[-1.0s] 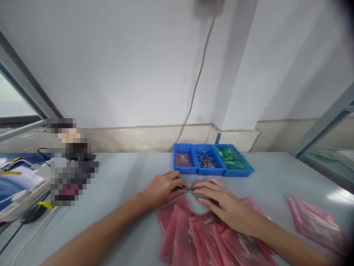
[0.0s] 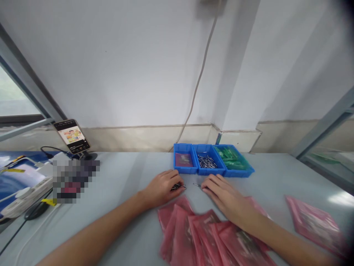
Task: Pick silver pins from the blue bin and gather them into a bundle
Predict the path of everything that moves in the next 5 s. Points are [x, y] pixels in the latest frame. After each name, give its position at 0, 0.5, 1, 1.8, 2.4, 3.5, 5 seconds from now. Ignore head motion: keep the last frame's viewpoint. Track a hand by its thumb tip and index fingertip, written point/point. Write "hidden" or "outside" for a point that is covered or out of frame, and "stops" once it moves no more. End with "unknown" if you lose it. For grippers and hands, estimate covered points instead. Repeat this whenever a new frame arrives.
small bunch of silver pins: [199, 186] [200, 185] [202, 185] [204, 185] [209, 186] stops
right hand: [205, 188]/[203, 192] [209, 191]/[203, 192] [215, 191]/[201, 187] [210, 185]/[205, 188] [211, 185]/[211, 189] [209, 188]/[214, 192] [209, 188]/[210, 187]

